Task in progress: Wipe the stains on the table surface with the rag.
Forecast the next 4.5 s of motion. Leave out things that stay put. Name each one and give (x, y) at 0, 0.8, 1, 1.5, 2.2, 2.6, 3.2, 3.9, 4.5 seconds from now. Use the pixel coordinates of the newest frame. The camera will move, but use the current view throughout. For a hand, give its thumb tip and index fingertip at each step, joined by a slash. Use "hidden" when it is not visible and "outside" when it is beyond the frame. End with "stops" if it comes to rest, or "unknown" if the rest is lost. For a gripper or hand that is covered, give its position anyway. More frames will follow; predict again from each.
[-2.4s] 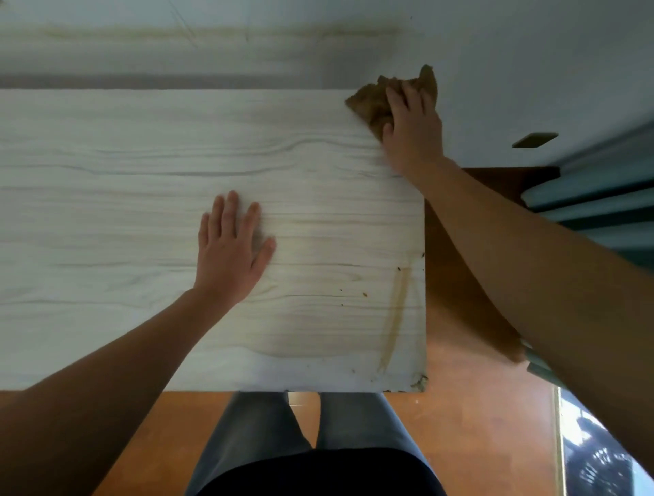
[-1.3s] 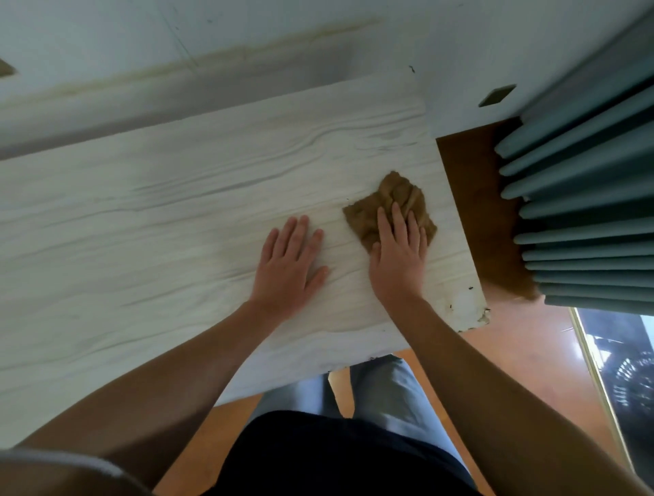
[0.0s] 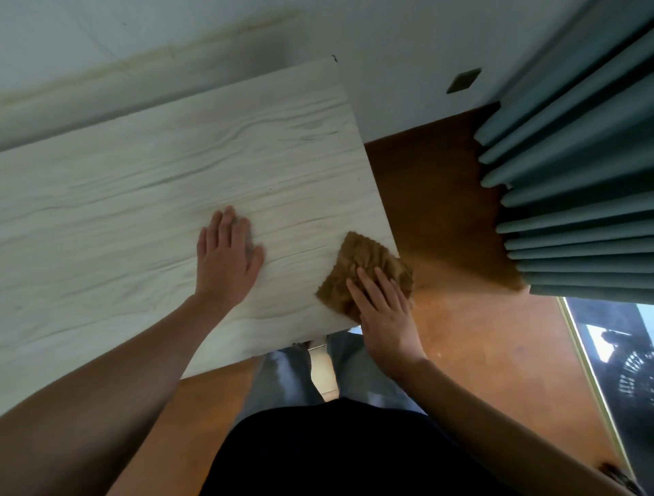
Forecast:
brown cleaning rag: (365, 276) (304, 289) (305, 291) (304, 293) (365, 281) (288, 325) (145, 362) outside (3, 388)
left hand: (259, 248)/(242, 224) (208, 279)/(208, 247) (202, 285)/(207, 251) (205, 287)/(207, 252) (175, 345)/(168, 310) (167, 353)/(163, 322) outside outside outside
right hand: (365, 315)/(354, 279) (291, 323)/(297, 289) (296, 320)/(304, 288) (290, 324)/(301, 292) (348, 303)/(365, 273) (274, 360)/(284, 324) (138, 394)/(138, 358) outside (11, 422)/outside

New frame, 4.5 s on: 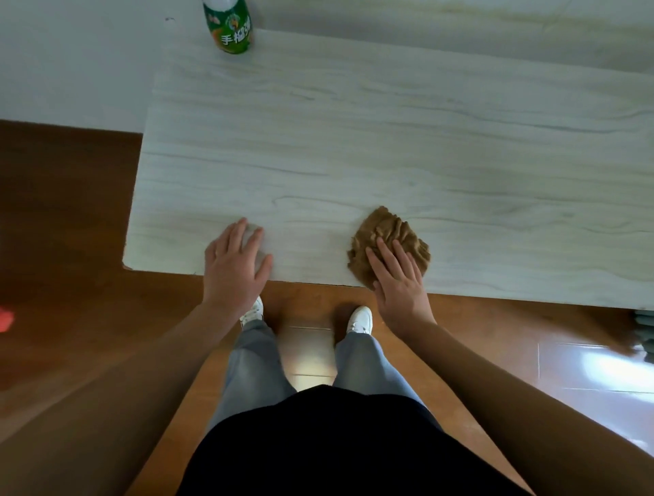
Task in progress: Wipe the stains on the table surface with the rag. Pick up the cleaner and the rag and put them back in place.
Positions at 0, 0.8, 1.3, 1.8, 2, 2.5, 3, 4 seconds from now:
brown cleaning rag: (388, 248) (186, 160) (195, 75) (277, 94) (302, 94) (311, 129) (312, 133) (319, 172)
green and white spray bottle: (225, 12) (225, 12) (225, 12) (225, 12) (225, 12) outside outside (160, 160)
left hand: (269, 257)/(257, 235) (137, 205)/(131, 185) (176, 188)/(171, 166) (192, 176)/(180, 153) (196, 163)/(186, 143) (245, 41)/(212, 14) (250, 24)/(217, 3) (191, 197)/(166, 164)
right hand: (379, 282)/(373, 249) (181, 184)/(177, 152) (191, 100)/(186, 70) (274, 123)/(275, 96) (295, 121)/(299, 94) (304, 160)/(309, 128) (313, 173)/(318, 147) (314, 182)/(320, 173)

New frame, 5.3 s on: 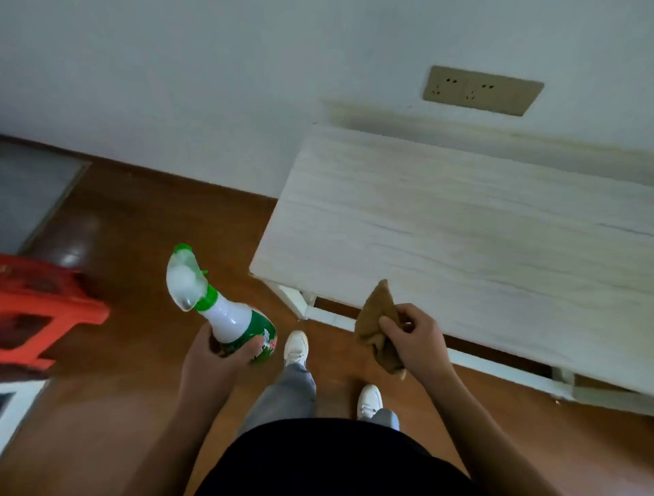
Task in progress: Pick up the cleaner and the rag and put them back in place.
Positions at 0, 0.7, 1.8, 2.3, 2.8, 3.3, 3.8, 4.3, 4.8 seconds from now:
brown cleaning rag: (381, 327) (228, 389) (385, 273) (292, 275) (198, 287) (121, 246) outside outside outside
green and white spray bottle: (225, 315) outside (240, 322) (122, 367) outside outside outside outside outside
left hand: (262, 344)/(240, 320) outside (282, 339)/(251, 329) (178, 376)/(147, 366) (51, 391)/(22, 386) outside outside outside outside
right hand: (382, 316)/(385, 315) (214, 378)/(228, 363) (387, 275)/(388, 263) (287, 271)/(295, 257) (191, 280)/(199, 270) (111, 247)/(119, 237) outside outside outside

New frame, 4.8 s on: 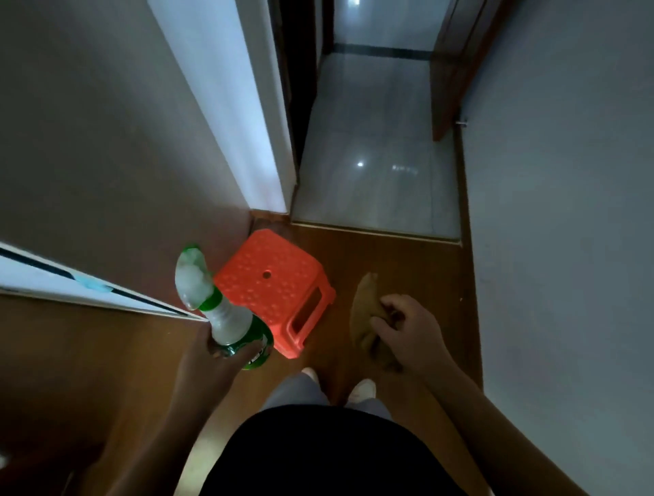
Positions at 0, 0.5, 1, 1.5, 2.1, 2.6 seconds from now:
brown cleaning rag: (372, 323) (340, 239) (308, 186) (292, 214) (275, 262) (280, 274)
green and white spray bottle: (225, 318) (207, 237) (211, 253) (258, 294) (248, 303) (254, 301)
left hand: (262, 349)/(244, 326) (241, 250)/(221, 243) (250, 248)/(225, 253) (287, 270)/(268, 295) (266, 287)/(250, 307) (269, 290)/(249, 310)
right hand: (371, 318)/(377, 300) (336, 234)/(339, 223) (306, 185)/(301, 179) (286, 211)/(280, 209) (274, 263)/(267, 260) (283, 271)/(278, 267)

